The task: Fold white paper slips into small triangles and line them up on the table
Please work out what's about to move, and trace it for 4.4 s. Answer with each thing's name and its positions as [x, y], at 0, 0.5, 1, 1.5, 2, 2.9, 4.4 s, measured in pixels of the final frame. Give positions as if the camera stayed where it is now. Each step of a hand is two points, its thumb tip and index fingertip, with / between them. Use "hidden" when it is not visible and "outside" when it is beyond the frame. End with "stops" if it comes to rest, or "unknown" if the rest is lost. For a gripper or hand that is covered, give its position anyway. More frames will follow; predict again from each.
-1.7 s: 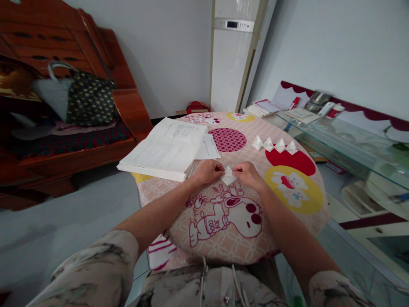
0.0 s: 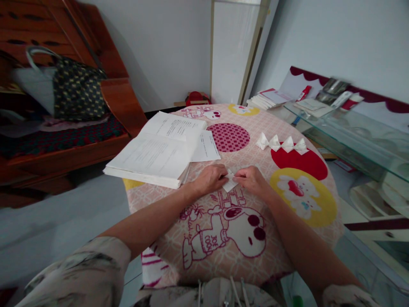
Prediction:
left hand: [225, 178]/[222, 182] [221, 173]/[217, 179] [221, 173]/[216, 178] [221, 174]/[221, 174] [224, 182]/[231, 182] [224, 179]/[232, 181] [228, 169]/[226, 174]
right hand: [234, 179]/[237, 184] [236, 177]/[238, 183] [236, 178]/[239, 183] [236, 177]/[240, 184] [238, 177]/[242, 181] [235, 178]/[237, 177] [236, 169]/[242, 174]

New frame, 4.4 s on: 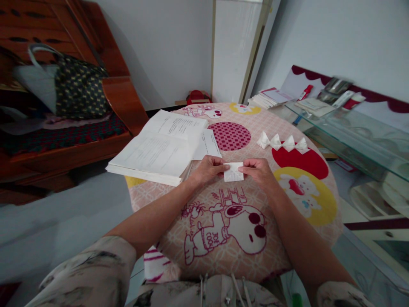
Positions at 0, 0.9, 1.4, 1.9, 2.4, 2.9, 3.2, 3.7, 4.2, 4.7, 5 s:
small folded white paper: [233, 172] [233, 173] [233, 177] [232, 179] [229, 173] [227, 170] [230, 172] [237, 172] [229, 170] [229, 161] [234, 169]
left hand: [229, 168]/[227, 172] [230, 167]/[230, 173] [232, 175]/[229, 178] [235, 178]/[233, 181] [232, 172]/[229, 175] [229, 168]/[226, 172] [232, 171]/[228, 175] [222, 165]/[220, 167] [229, 161]/[225, 167] [226, 165]/[224, 168] [228, 172]/[229, 175]
right hand: [237, 167]/[243, 172] [239, 170]/[242, 174] [237, 173]/[241, 175] [235, 173]/[239, 176] [232, 175]/[231, 175] [240, 171]/[243, 175] [232, 171]/[234, 175] [239, 171]/[240, 174] [232, 174]/[233, 176] [233, 168]/[233, 170] [237, 163]/[233, 164]

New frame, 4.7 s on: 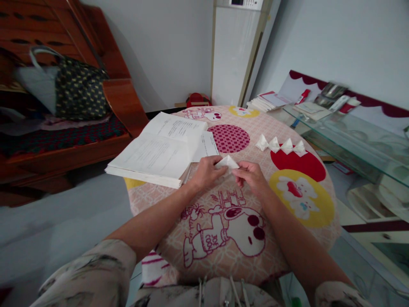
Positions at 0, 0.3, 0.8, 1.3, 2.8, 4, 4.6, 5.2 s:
small folded white paper: [228, 163] [234, 171] [233, 180] [230, 177] stops
left hand: [225, 168]/[223, 171] [227, 175]/[228, 177] [228, 183]/[230, 186] [223, 181]/[224, 185] [223, 173]/[220, 175] stops
right hand: [232, 170]/[233, 172] [236, 166]/[233, 166] [233, 177]/[229, 173] [232, 187]/[234, 189] [235, 178]/[239, 184] [237, 179]/[238, 181] [235, 181]/[236, 182] [230, 178]/[234, 177]

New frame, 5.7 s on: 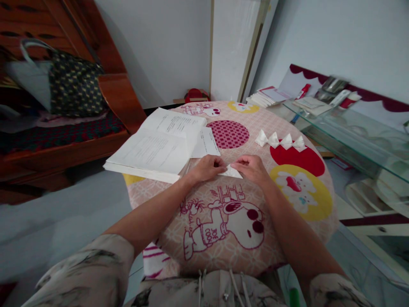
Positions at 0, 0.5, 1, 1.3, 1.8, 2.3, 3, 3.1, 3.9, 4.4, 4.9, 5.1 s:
small folded white paper: [231, 172] [234, 169] [234, 168] [233, 167] [231, 165] [233, 167] [229, 165] [229, 165] [226, 169] [227, 166] [228, 157] [228, 155]
left hand: [225, 169]/[222, 172] [229, 172]/[225, 175] [232, 170]/[225, 175] [230, 173]/[226, 176] [228, 174]/[227, 177] [224, 173]/[224, 175] [230, 169]/[222, 174] [229, 167]/[222, 173] [227, 161]/[221, 171] [231, 179]/[233, 169] [224, 159]/[224, 161] [224, 158]/[224, 160]
right hand: [230, 166]/[234, 169] [229, 168]/[233, 173] [231, 166]/[234, 171] [229, 165]/[232, 171] [227, 167]/[232, 175] [230, 168]/[235, 176] [231, 169]/[236, 176] [233, 169]/[238, 176] [229, 170]/[233, 178] [235, 163]/[239, 171] [233, 162]/[235, 172] [234, 162]/[234, 170]

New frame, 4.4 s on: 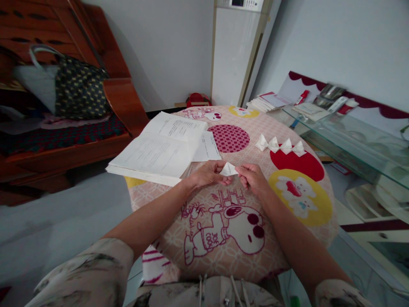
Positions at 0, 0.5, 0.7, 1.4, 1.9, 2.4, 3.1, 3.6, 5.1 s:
small folded white paper: [228, 170] [229, 161] [229, 159] [232, 160] [231, 161] [231, 162] [228, 166] [229, 170] [230, 170]
left hand: [232, 183]/[234, 173] [225, 163]/[225, 165] [225, 162]/[225, 164] [228, 164]/[228, 164] [229, 163]/[225, 165] [229, 164]/[226, 166] [228, 162]/[222, 165] [229, 165]/[225, 166] [231, 165]/[231, 165]
right hand: [236, 167]/[240, 175] [234, 166]/[236, 175] [236, 166]/[235, 174] [232, 171]/[239, 180] [230, 172]/[236, 182] [229, 173]/[234, 183] [231, 179]/[226, 172] [233, 172]/[227, 162] [232, 168]/[232, 166]

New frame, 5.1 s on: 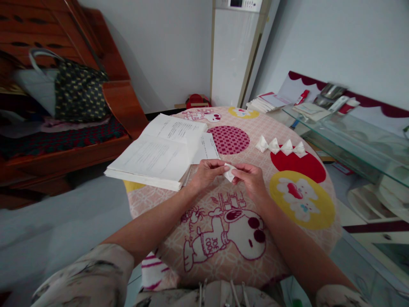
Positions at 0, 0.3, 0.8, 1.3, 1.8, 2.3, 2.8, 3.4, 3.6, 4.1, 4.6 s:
left hand: [230, 168]/[230, 168] [230, 169]/[229, 169] [229, 169]/[228, 170] [229, 167]/[226, 171] [226, 167]/[224, 172] [227, 168]/[227, 176] [226, 167]/[227, 174] [226, 168]/[228, 173] [227, 169]/[228, 173] [230, 167]/[225, 176] [229, 169]/[225, 177]
right hand: [232, 170]/[232, 168] [231, 171]/[232, 171] [233, 168]/[233, 175] [233, 167]/[235, 177] [229, 171]/[229, 181] [233, 169]/[236, 180] [232, 171]/[232, 181] [231, 173]/[234, 183] [231, 174]/[236, 183] [226, 181]/[232, 189] [231, 174]/[234, 183]

